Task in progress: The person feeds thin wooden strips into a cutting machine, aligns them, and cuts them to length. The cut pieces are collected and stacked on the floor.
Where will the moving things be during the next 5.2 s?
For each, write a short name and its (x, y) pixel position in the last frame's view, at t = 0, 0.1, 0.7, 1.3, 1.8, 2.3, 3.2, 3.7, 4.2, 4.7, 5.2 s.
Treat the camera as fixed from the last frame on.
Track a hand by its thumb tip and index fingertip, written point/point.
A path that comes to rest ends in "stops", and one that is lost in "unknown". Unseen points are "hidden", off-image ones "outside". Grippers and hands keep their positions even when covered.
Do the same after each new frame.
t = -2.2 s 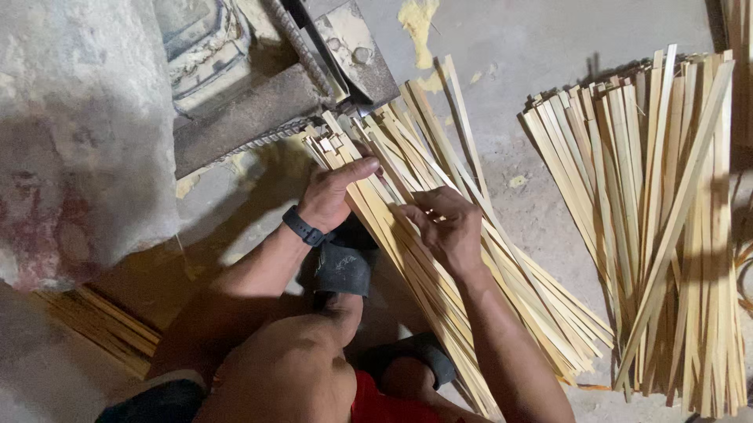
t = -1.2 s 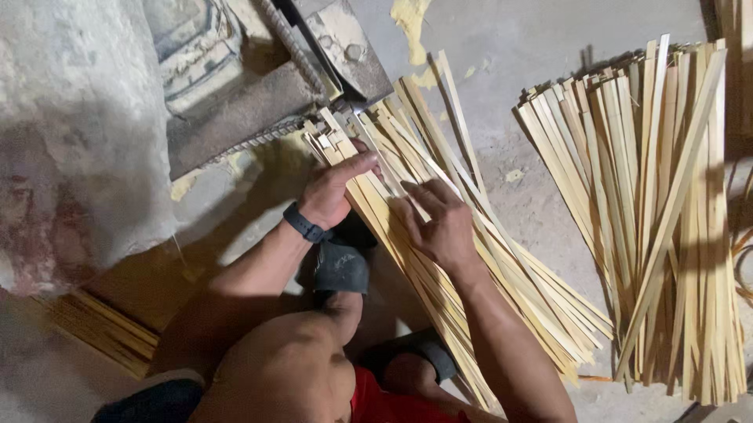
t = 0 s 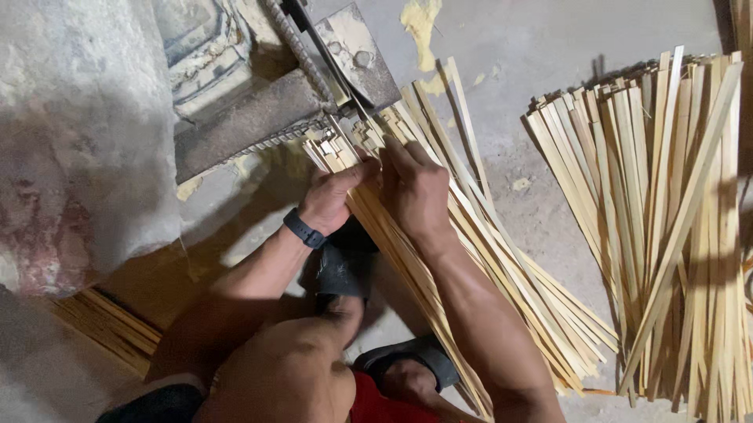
thin wooden strip: hidden hidden hidden hidden (433, 228) (431, 232) (411, 191) hidden hidden hidden hidden
left hand: (366, 169)/(369, 157) (364, 169)/(371, 158) (364, 159)/(370, 148) (356, 177)/(364, 171) (371, 170)/(376, 156) (370, 171)/(377, 161) (363, 162)/(372, 159) (369, 161)/(374, 159) (359, 167)/(362, 158) (374, 158)/(374, 157) (361, 165)/(369, 162)
right hand: (385, 156)/(387, 138) (378, 152)/(379, 125) (413, 182)/(410, 177) (364, 119)/(378, 148) (422, 187)/(418, 195) (431, 193)/(432, 184) (363, 148)/(376, 137) (413, 196)/(411, 177) (365, 143)/(373, 128) (415, 186)/(408, 170) (421, 186)/(421, 163)

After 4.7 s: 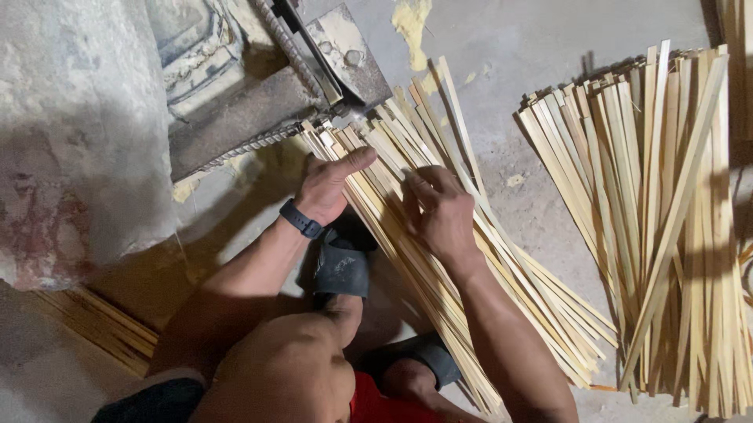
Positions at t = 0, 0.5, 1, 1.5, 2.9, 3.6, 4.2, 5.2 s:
bundle of thin wooden strips: (405, 258) (402, 258) (387, 255) (401, 262) stops
left hand: (369, 157)/(369, 157) (356, 164)/(365, 162) (347, 168)/(357, 160) (364, 163)/(366, 155) (356, 172)/(363, 162) (363, 171)/(364, 151) (365, 160)/(368, 160) (361, 165)/(366, 152)
right hand: (409, 184)/(402, 168) (415, 183)/(414, 160) (359, 155)/(371, 129) (401, 188)/(396, 173) (397, 159)/(392, 161) (402, 174)/(400, 162) (409, 208)/(409, 181) (406, 170)/(400, 150)

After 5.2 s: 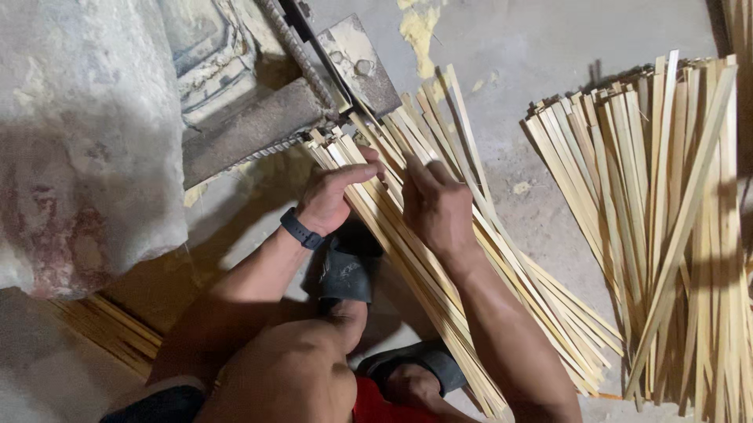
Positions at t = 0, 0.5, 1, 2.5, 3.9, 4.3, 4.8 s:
left hand: (368, 172)/(373, 158) (361, 171)/(365, 166) (363, 174)/(368, 162) (361, 183)/(365, 178) (362, 165)/(369, 159) (370, 164)/(376, 160) (367, 172)/(364, 167)
right hand: (413, 177)/(407, 157) (405, 175)/(397, 149) (400, 170)/(397, 155) (371, 159)/(384, 154) (380, 157)/(376, 131) (407, 199)/(399, 182) (385, 169)/(383, 139)

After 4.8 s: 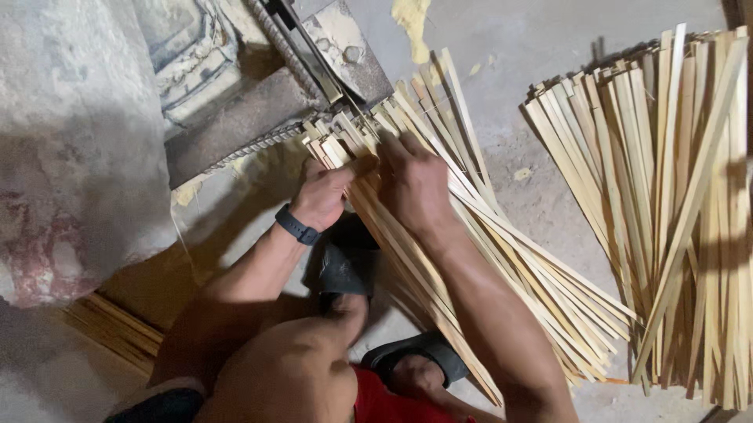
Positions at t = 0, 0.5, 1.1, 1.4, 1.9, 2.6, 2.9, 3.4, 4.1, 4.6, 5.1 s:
thin wooden strip: hidden hidden hidden hidden hidden hidden (418, 232) (423, 235) (416, 201) hidden hidden
left hand: (363, 164)/(360, 159) (366, 171)/(371, 159) (372, 166)/(368, 149) (360, 177)/(367, 153) (368, 159)/(363, 152) (364, 174)/(365, 165) (365, 177)/(372, 155) (366, 169)/(374, 162) (361, 161)/(368, 152) (377, 158)/(377, 154) (360, 164)/(351, 154)
right hand: (381, 161)/(378, 129) (401, 168)/(394, 149) (409, 195)/(404, 177) (381, 154)/(380, 135) (410, 211)/(413, 195) (405, 171)/(409, 153) (404, 209)/(399, 205) (404, 209)/(406, 195) (394, 163)/(386, 134) (417, 192)/(416, 174) (387, 167)/(379, 125)

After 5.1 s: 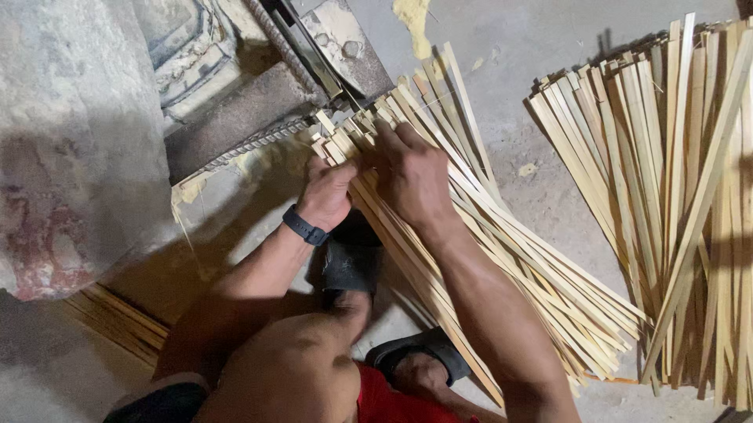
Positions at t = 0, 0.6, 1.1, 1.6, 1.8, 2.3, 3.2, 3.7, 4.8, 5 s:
left hand: (363, 161)/(354, 151) (363, 167)/(362, 146) (367, 165)/(361, 151) (362, 169)/(364, 153) (361, 159)/(364, 157) (369, 156)/(375, 151) (363, 168)/(366, 144) (378, 170)/(381, 156) (359, 171)/(366, 148) (364, 167)/(367, 146)
right hand: (389, 164)/(381, 121) (403, 162)/(396, 141) (414, 196)/(418, 174) (394, 156)/(388, 154) (371, 146)/(370, 138) (412, 178)/(407, 167) (401, 164)/(397, 149) (421, 190)/(423, 163) (380, 153)/(380, 139) (376, 165)/(382, 125)

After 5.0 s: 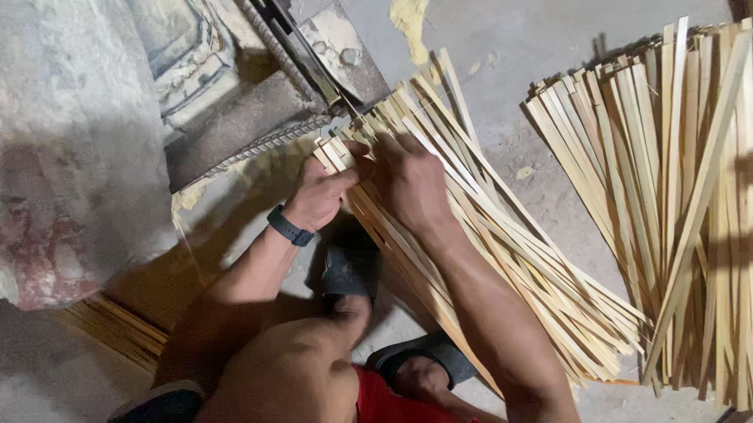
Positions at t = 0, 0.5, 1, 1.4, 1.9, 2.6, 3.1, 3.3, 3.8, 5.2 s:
bundle of thin wooden strips: (408, 268) (414, 267) (409, 266) (413, 263) (411, 260) (410, 257) (408, 257) (404, 256) (412, 252) (405, 260)
left hand: (363, 171)/(365, 151) (367, 178)/(375, 147) (356, 177)/(362, 156) (363, 170)/(371, 165) (348, 155)/(356, 142) (367, 165)/(368, 153) (364, 170)/(366, 153) (357, 167)/(359, 161) (366, 154)/(375, 144) (358, 168)/(365, 157)
right hand: (374, 169)/(380, 130) (412, 213)/(407, 197) (375, 148)/(379, 133) (409, 171)/(409, 156) (425, 192)/(417, 181) (419, 185)/(418, 165) (394, 163)/(391, 143) (369, 164)/(368, 115) (406, 183)/(401, 163) (376, 154)/(375, 125)

